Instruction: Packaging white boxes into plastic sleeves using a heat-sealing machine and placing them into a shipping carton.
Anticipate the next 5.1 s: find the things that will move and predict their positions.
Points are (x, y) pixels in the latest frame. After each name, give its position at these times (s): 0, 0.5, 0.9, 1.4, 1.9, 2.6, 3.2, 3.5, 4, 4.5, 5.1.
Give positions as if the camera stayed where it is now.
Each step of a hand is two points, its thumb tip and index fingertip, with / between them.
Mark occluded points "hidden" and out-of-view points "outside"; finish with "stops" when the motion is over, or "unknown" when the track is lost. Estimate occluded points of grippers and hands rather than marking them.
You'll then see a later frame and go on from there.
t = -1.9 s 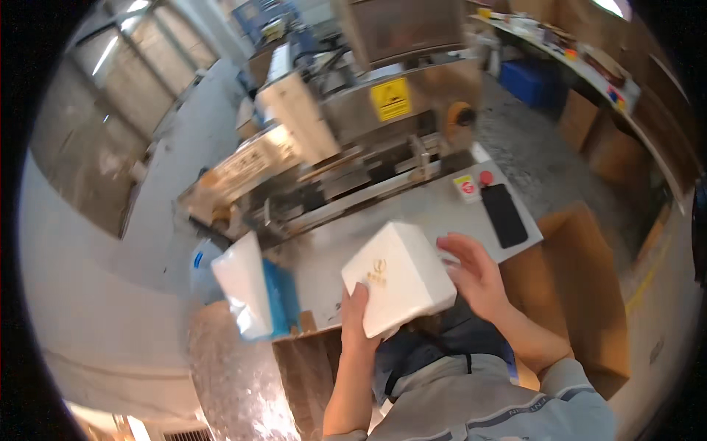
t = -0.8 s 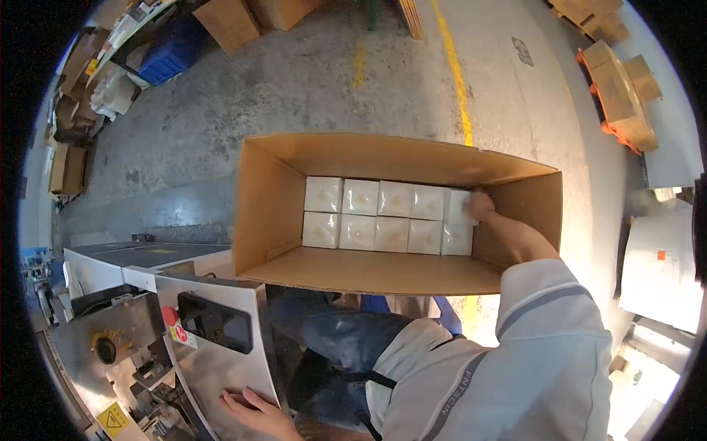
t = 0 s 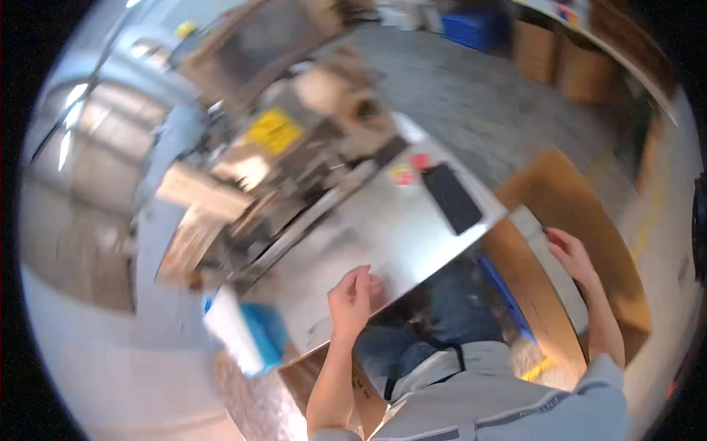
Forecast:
clear plastic sleeve: hidden (247, 339) (221, 319) (346, 349) (375, 331) (321, 269) (313, 257) (309, 252) (313, 247) (310, 241) hidden
left hand: (363, 274)/(368, 270) (228, 336)/(225, 339) (223, 332)/(221, 324) (339, 328)/(345, 330) (355, 331)/(356, 324) (286, 241)/(292, 247) (289, 230)/(267, 217) (359, 291)/(330, 280) (360, 290)/(332, 280) (340, 293)/(301, 292) (319, 291)/(296, 288)
right hand: (554, 247)/(551, 232) (499, 240)/(488, 221) (393, 278)/(378, 248) (349, 314)/(347, 306) (373, 318)/(371, 309) (325, 223)/(328, 220) (308, 232)/(300, 215) (308, 231)/(298, 210) (299, 220)/(292, 202) (294, 214)/(287, 197) (351, 247)/(351, 229)

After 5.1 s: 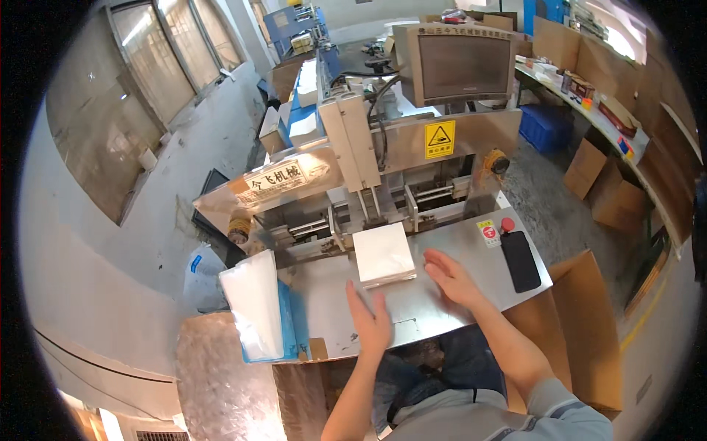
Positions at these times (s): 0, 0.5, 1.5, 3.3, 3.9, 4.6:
white box with gold logo: (384, 255) (382, 252) (439, 297) (505, 316) hidden hidden
left hand: (385, 295)/(355, 283) (362, 253)/(361, 255) (187, 383)/(174, 383) (431, 311)/(416, 289) (252, 285)/(233, 278) (267, 303)/(267, 291)
right hand: (431, 267)/(430, 252) (397, 255)/(412, 236) (454, 310)/(454, 270) (509, 323)/(504, 333) (579, 297)/(575, 291) (505, 288)/(504, 258)

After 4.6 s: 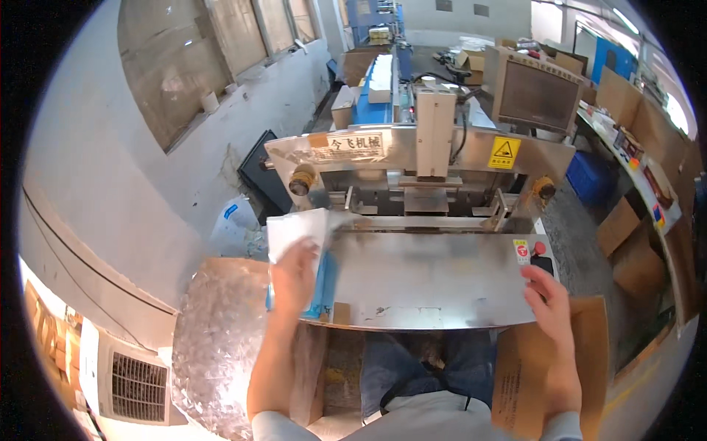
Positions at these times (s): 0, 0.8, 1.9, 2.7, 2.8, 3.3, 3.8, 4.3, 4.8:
white box with gold logo: hidden hidden hidden hidden hidden hidden (426, 239) (426, 239) (439, 263)
clear plastic sleeve: (323, 237) (453, 321) (429, 238) (427, 245) (429, 243) (426, 241) hidden hidden hidden
left hand: (311, 253)/(314, 242) (446, 321)/(455, 295) (420, 211)/(421, 207) (444, 303)/(429, 283) (444, 303)/(429, 285) (431, 298)/(414, 277) (422, 296)/(403, 277) (401, 244)/(386, 237) (405, 249)/(408, 256)
right hand: (528, 295)/(532, 269) (454, 321)/(461, 313) (453, 208)/(455, 208) (433, 229)/(436, 209) (435, 223)/(438, 206) (433, 206)/(436, 195) (457, 235)/(462, 219) (456, 254)/(463, 247) (454, 262)/(462, 245)

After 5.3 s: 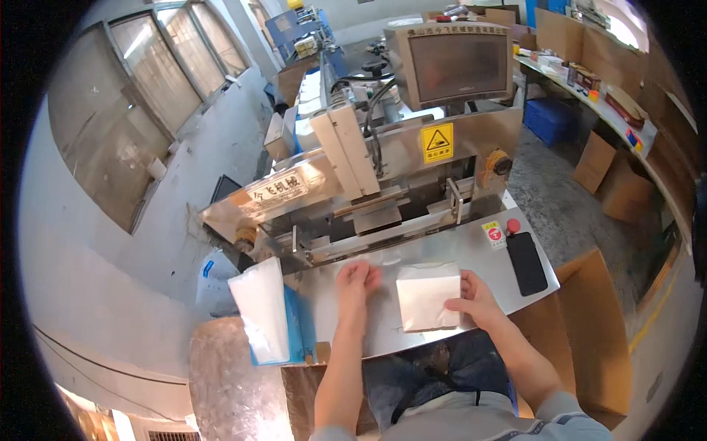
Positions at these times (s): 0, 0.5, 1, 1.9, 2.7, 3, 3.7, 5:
white box with gold logo: (429, 298) (413, 304) (494, 316) (537, 307) hidden hidden hidden hidden
clear plastic sleeve: hidden hidden hidden hidden (255, 315) (259, 312) (429, 342) (397, 287)
left hand: (364, 262)/(367, 264) (279, 376)/(285, 361) (482, 318)/(451, 274) (454, 308)/(442, 282) (232, 305)/(217, 306) (237, 307)/(234, 306) (406, 341)/(405, 339) (366, 261)/(366, 268)
right hand: (448, 305)/(454, 275) (441, 326)/(434, 302) (508, 322)/(499, 289) (539, 311)/(535, 317) (577, 281)/(572, 274) (553, 282)/(549, 269) (435, 320)/(438, 314) (413, 245)/(416, 245)

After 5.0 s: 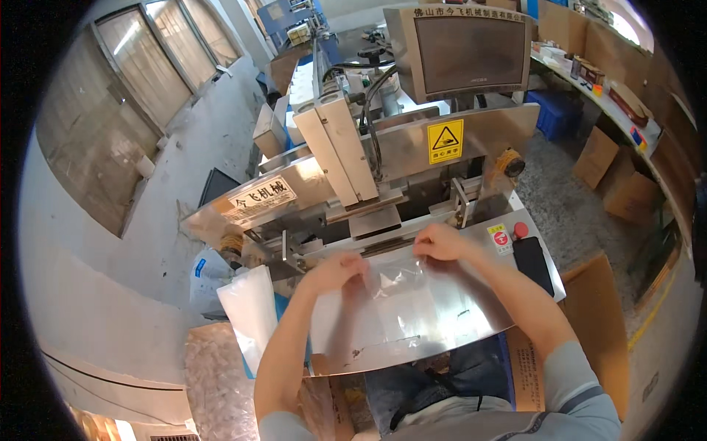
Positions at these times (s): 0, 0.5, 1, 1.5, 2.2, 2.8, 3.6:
white box with gold logo: hidden hidden hidden hidden hidden (388, 265) (407, 298)
clear plastic sleeve: (400, 293) (389, 281) (398, 270) (392, 266) (389, 255) hidden hidden
left hand: (368, 266)/(368, 273) (362, 244)/(357, 246) (390, 258)/(373, 242) (428, 319)/(404, 300) (416, 319)/(375, 302) (374, 303)/(351, 290) (394, 293)/(377, 280)
right hand: (418, 251)/(421, 250) (411, 232)/(414, 230) (397, 250)/(393, 225) (396, 247)/(392, 222) (389, 221)/(386, 202) (435, 273)/(434, 257) (434, 286)/(442, 255)

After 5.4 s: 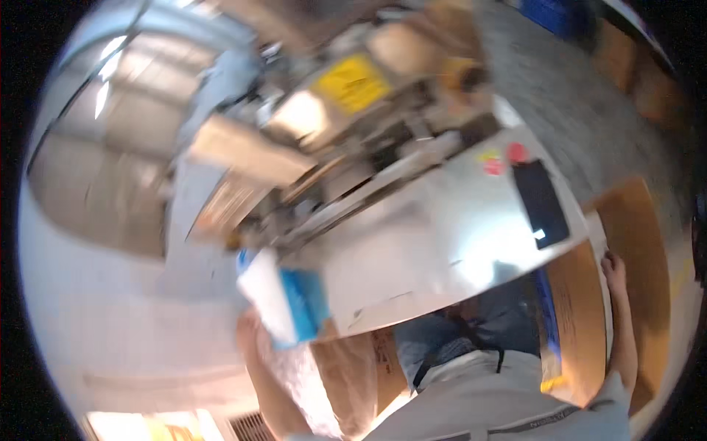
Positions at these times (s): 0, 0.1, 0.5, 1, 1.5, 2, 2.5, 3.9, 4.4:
clear plastic sleeve: hidden hidden (277, 304) (412, 340) (410, 338) (428, 319) (422, 321) (405, 327) (404, 321)
clear plastic sleeve: hidden hidden (277, 304) (433, 323) (371, 336) (289, 293) (289, 296) (276, 303) (276, 303)
left hand: (267, 314)/(266, 307) (272, 288)/(274, 286) (249, 299)/(249, 295) (377, 335)/(374, 328) (316, 306)/(330, 312) (250, 274)/(257, 276) (279, 296)/(257, 296) (419, 349)/(410, 327) (381, 321)/(384, 317)
right hand: (613, 265)/(614, 258) (619, 260)/(619, 252) (616, 224)/(614, 202) (443, 305)/(440, 294) (427, 313)/(425, 311) (446, 306)/(443, 304) (440, 308)/(439, 306) (430, 334)/(427, 328) (430, 322)/(430, 317)

